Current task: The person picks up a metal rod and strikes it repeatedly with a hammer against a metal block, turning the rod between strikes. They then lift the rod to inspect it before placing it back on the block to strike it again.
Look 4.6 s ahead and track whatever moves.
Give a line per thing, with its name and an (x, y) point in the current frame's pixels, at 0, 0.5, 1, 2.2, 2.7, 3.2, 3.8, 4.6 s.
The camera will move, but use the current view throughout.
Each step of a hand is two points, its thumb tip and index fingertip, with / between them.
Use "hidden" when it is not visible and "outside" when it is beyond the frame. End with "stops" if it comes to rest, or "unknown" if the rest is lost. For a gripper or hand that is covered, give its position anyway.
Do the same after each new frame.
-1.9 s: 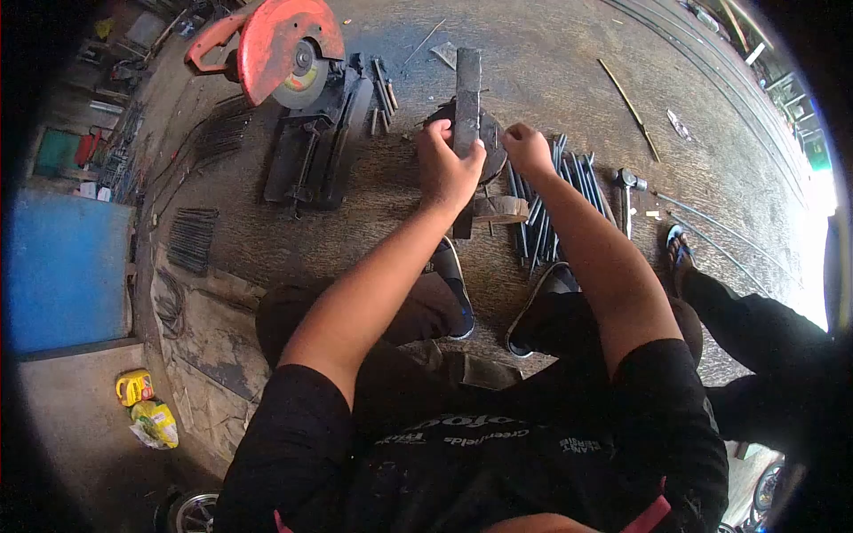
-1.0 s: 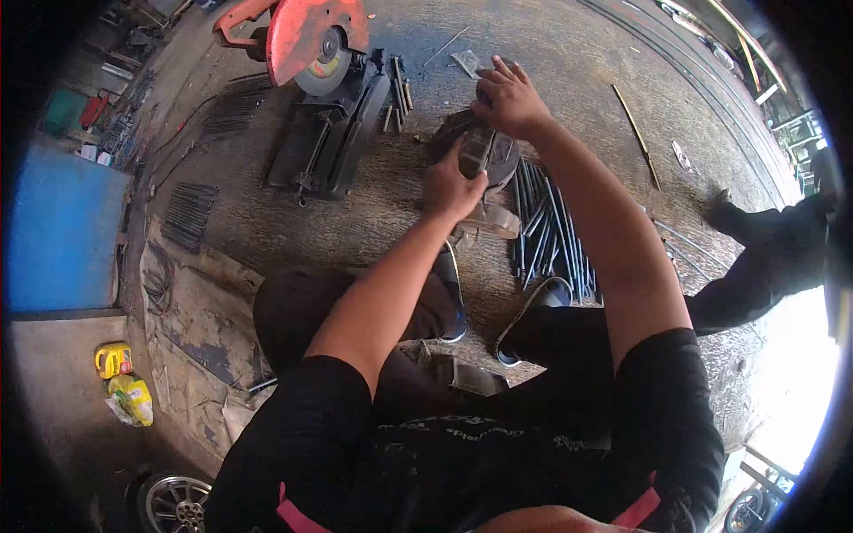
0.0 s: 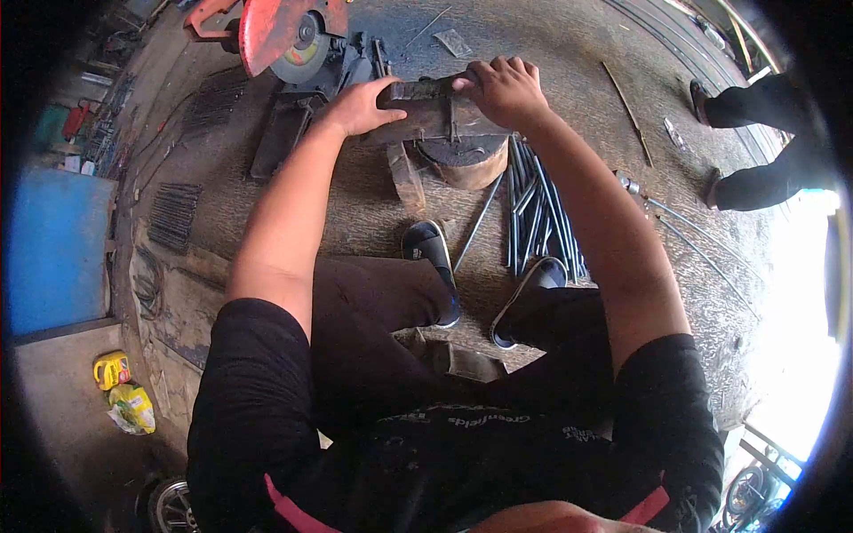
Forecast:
dark metal anvil block: (429, 112) (436, 119) (444, 108) (454, 110) stops
metal rod: (477, 224) (477, 224) (477, 224) (486, 212) (499, 206) (557, 153) (580, 93) (480, 102)
left hand: (403, 116)/(398, 80) (413, 129)/(389, 97) (413, 111)/(396, 81) (485, 223)/(481, 222) (489, 225)/(487, 221) (549, 144)/(550, 145) (480, 12)/(510, 41) (154, 29)/outside
right hand: (457, 85)/(475, 66) (460, 85)/(471, 63) (472, 84)/(482, 65) (482, 203)/(490, 211) (497, 202)/(507, 203) (549, 124)/(551, 111) (607, 109)/(603, 86) (537, 158)/(536, 158)

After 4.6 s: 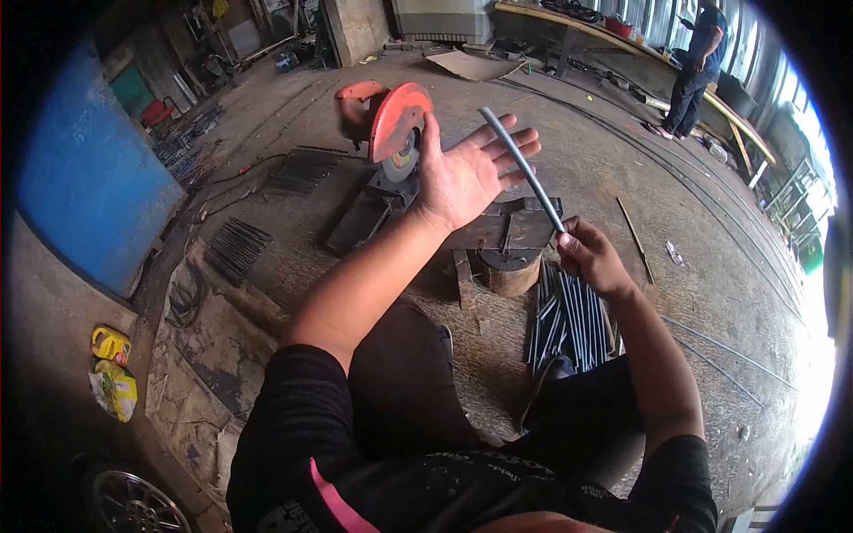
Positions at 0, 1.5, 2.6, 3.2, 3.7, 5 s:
metal rod: (544, 200) (523, 250) (560, 230) (542, 247) (523, 257) (519, 274)
left hand: (423, 113)/(520, 121) (433, 129)/(483, 141) (539, 188)/(540, 172) (462, 128)/(531, 143) (459, 131)/(538, 152) (463, 137)/(543, 158)
right hand: (561, 236)/(560, 241) (525, 271)/(515, 272) (568, 225)/(550, 247) (543, 247)/(535, 254) (525, 263)/(520, 267) (518, 270)/(514, 274)

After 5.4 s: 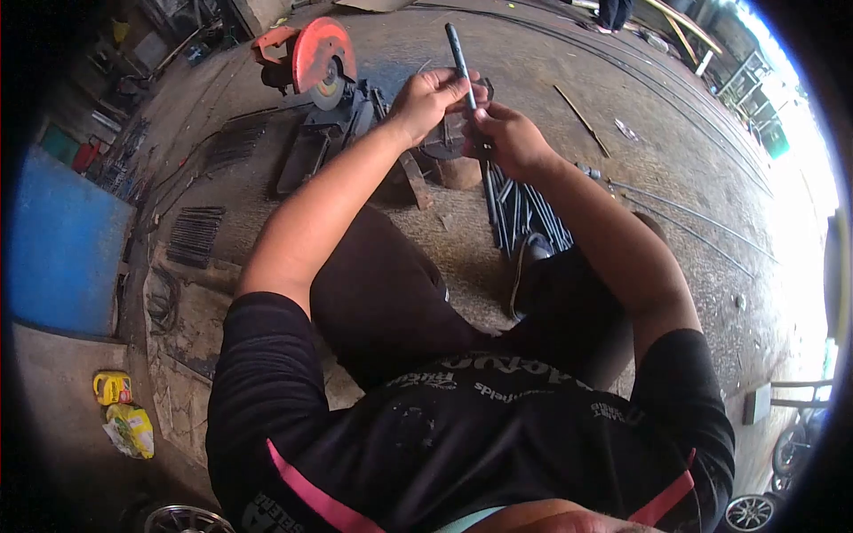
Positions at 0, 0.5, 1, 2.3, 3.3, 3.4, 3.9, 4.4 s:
metal rod: (475, 117) (453, 103) (465, 133) (551, 185) (524, 168) (524, 167) (507, 133) (446, 119)
wooden-handled ball-peen hammer: hidden hidden hidden (574, 202) (575, 174) (581, 170) (575, 143) (546, 125)
left hand: (467, 84)/(480, 82) (436, 64)/(446, 61) (457, 87)/(461, 88) (556, 164)/(552, 169) (528, 152)/(523, 156) (525, 149)/(522, 154) (507, 107)/(505, 114) (452, 85)/(456, 90)
right hand: (477, 110)/(464, 114) (452, 94)/(441, 103) (463, 115)/(454, 119) (566, 188)/(570, 187) (569, 165)/(581, 167) (586, 162)/(595, 161) (574, 117)/(574, 114) (524, 86)/(528, 97)

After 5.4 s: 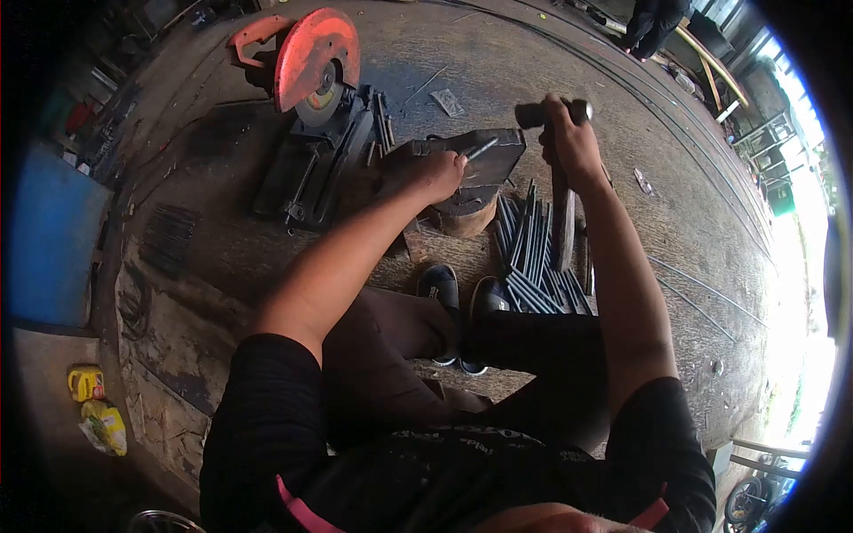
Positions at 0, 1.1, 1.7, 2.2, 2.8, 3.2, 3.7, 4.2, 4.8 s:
wooden-handled ball-peen hammer: (561, 171) (559, 143) (569, 101) (622, 66) (632, 66) (569, 173) (543, 161) (622, 64) (580, 116)
right hand: (551, 99)/(543, 117) (526, 94)/(527, 94) (560, 40)/(554, 38) outside/(617, 4) outside (541, 113)/(544, 118) (518, 105)/(523, 106) outside/(597, 4) (554, 60)/(556, 68)

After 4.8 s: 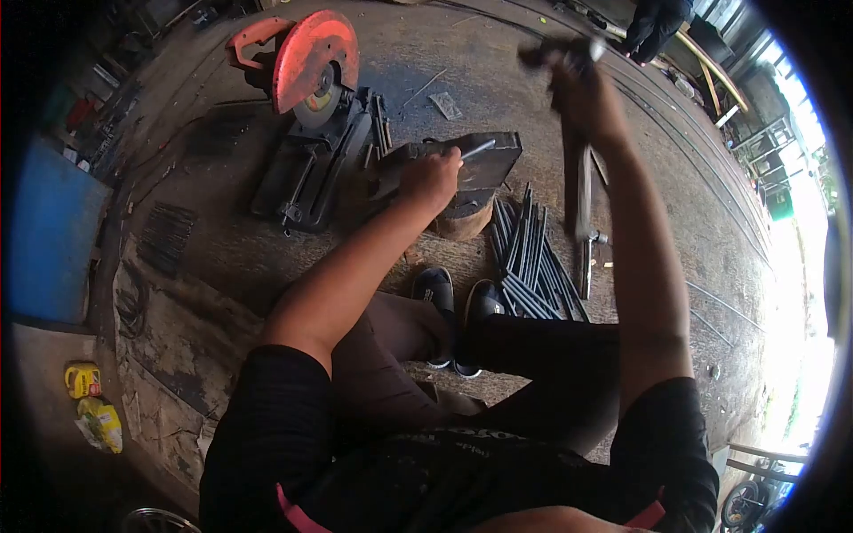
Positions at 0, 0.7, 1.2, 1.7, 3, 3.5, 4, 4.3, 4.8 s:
wooden-handled ball-peen hammer: (574, 120) (578, 116) (535, 170) (617, 50) (613, 73) (556, 181) (547, 121) (563, 147) (542, 182)
right hand: (549, 63)/(551, 72) (545, 59)/(554, 59) (497, 126)/(520, 120) outside (603, 14)/(610, 5) (515, 138)/(526, 145) (529, 73)/(543, 85) (533, 95)/(541, 111) (507, 136)/(520, 139)

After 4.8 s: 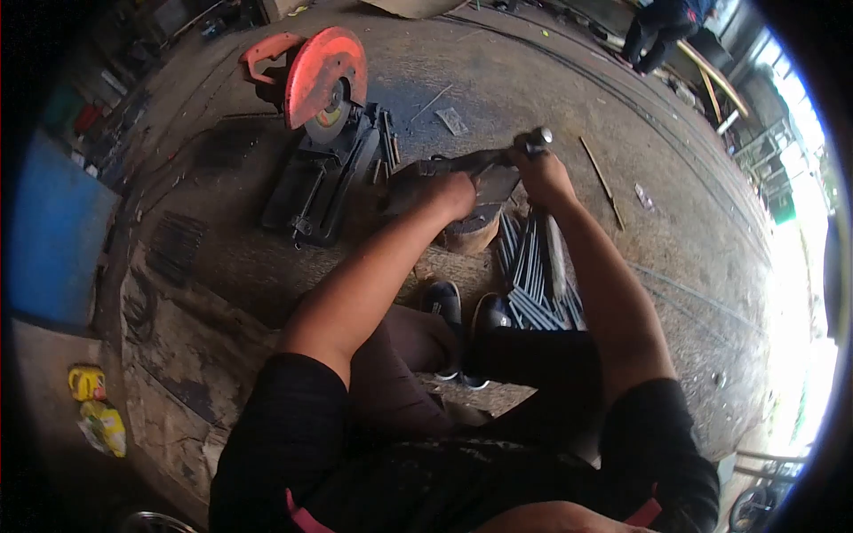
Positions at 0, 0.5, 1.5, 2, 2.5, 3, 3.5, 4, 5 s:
metal rod: (450, 195) (445, 187) (443, 191) (441, 185) (441, 188) (442, 189) (438, 182) (443, 182) (439, 194)
wooden-handled ball-peen hammer: (546, 197) (634, 87) (551, 195) (551, 194) (625, 71) (574, 163) (540, 196) (620, 75) (558, 201)
right hand: (513, 153)/(525, 155) outside/(645, 16) (513, 153)/(530, 155) (519, 155)/(530, 158) (579, 22)/(595, 20) (549, 110)/(556, 119) (510, 151)/(520, 148) (605, 5)/(630, 7) (518, 155)/(530, 164)

